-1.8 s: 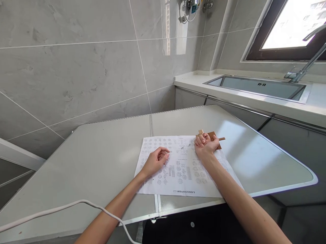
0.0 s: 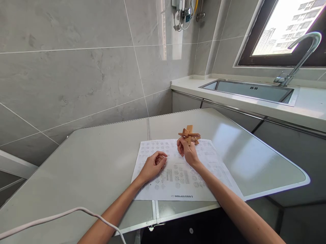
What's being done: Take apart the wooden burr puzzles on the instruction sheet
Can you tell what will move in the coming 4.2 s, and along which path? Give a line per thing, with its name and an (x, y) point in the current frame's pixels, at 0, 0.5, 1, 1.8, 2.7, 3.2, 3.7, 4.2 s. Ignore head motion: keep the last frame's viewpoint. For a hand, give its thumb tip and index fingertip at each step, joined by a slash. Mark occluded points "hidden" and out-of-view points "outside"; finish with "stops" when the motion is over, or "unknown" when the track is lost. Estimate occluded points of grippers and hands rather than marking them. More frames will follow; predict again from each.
large wooden burr puzzle with flat slats: (189, 135) (184, 137) (185, 137) (182, 138) (169, 151) (163, 151) stops
left hand: (168, 157)/(167, 158) (168, 158)/(168, 158) (170, 158)/(170, 158) (170, 158)/(170, 158) (163, 159)/(174, 149) (167, 159)/(163, 143) (170, 163)/(159, 141) (171, 166)/(161, 141)
right hand: (180, 137)/(180, 147) (177, 142)/(177, 152) (178, 142)/(179, 154) (176, 144)/(177, 156) (168, 159)/(174, 172) (166, 158)/(169, 161) (169, 154)/(167, 158) (171, 152)/(169, 156)

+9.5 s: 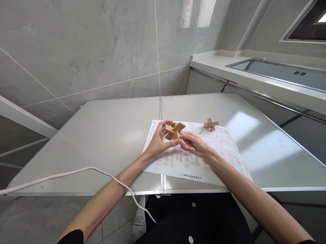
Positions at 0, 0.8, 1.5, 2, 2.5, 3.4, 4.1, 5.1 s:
large wooden burr puzzle with flat slats: (175, 131) (175, 133) (174, 130) (173, 129) (173, 129) (175, 131) (171, 126) (173, 132)
left hand: (181, 142)/(174, 124) (180, 141)/(172, 124) (167, 125)/(177, 130) (169, 125)/(178, 129) (169, 126)/(171, 125) (177, 134)/(174, 124) (175, 133)/(168, 121) (180, 143)/(173, 125)
right hand: (180, 132)/(182, 142) (180, 132)/(184, 142) (183, 127)/(184, 141) (171, 140)/(179, 147) (174, 138)/(184, 145) (171, 139)/(178, 153) (176, 132)/(170, 129) (175, 134)/(177, 141)

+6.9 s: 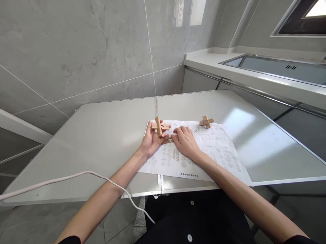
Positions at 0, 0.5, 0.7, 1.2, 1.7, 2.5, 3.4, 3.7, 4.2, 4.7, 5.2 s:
large wooden burr puzzle with flat slats: (159, 127) (163, 128) (164, 130) (166, 131) (166, 131) (166, 132) (169, 135) (172, 138) stops
left hand: (151, 120)/(163, 121) (156, 121)/(167, 124) (159, 122)/(169, 125) (163, 125)/(173, 130) (163, 126)/(172, 131) (164, 125)/(170, 132) (170, 132)/(171, 135) (176, 146)/(171, 149) (177, 147)/(174, 151) (176, 147)/(174, 147) (176, 146)/(171, 147)
right hand: (173, 135)/(173, 134) (173, 134)/(170, 128) (173, 135)/(168, 128) (173, 137)/(167, 131) (174, 136)/(166, 130) (173, 137)/(164, 129) (174, 136)/(169, 135) (175, 135)/(171, 132) (176, 134)/(173, 130) stops

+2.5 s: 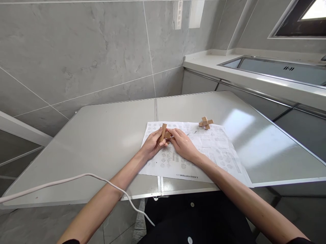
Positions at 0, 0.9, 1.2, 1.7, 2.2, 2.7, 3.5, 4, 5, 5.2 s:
large wooden burr puzzle with flat slats: (165, 134) (169, 137) (171, 140) (172, 140) (171, 140) (171, 140) (170, 140) (170, 141) (153, 129) (148, 130)
left hand: (163, 127)/(169, 133) (169, 134)/(171, 136) (176, 148)/(171, 151) (177, 149)/(174, 152) (176, 148)/(174, 149) (176, 147)/(171, 148) (176, 147)/(172, 144) (176, 153)/(174, 135) (165, 134)/(157, 125) (172, 141)/(169, 132)
right hand: (172, 138)/(164, 131) (174, 137)/(168, 137) (175, 137)/(170, 133) (176, 135)/(173, 132) (175, 136)/(173, 132) (175, 136)/(173, 132) (177, 135)/(173, 133) stops

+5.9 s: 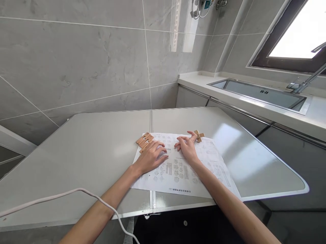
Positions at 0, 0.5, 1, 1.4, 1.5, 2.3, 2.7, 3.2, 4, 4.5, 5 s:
small wooden burr puzzle with square bars: (198, 135) (197, 135) (182, 132) (165, 143) (165, 146) (162, 149) (162, 149) (159, 146) (161, 145) (165, 139) (168, 138)
left hand: (168, 157)/(168, 154) (167, 157)/(167, 156) (167, 154)/(166, 153) (165, 148)/(161, 137) (166, 152)/(166, 140) (167, 155)/(164, 145) (167, 155)/(162, 144) (164, 149)/(159, 141) (164, 149)/(162, 140) (160, 144)/(156, 137) (165, 157)/(161, 143)

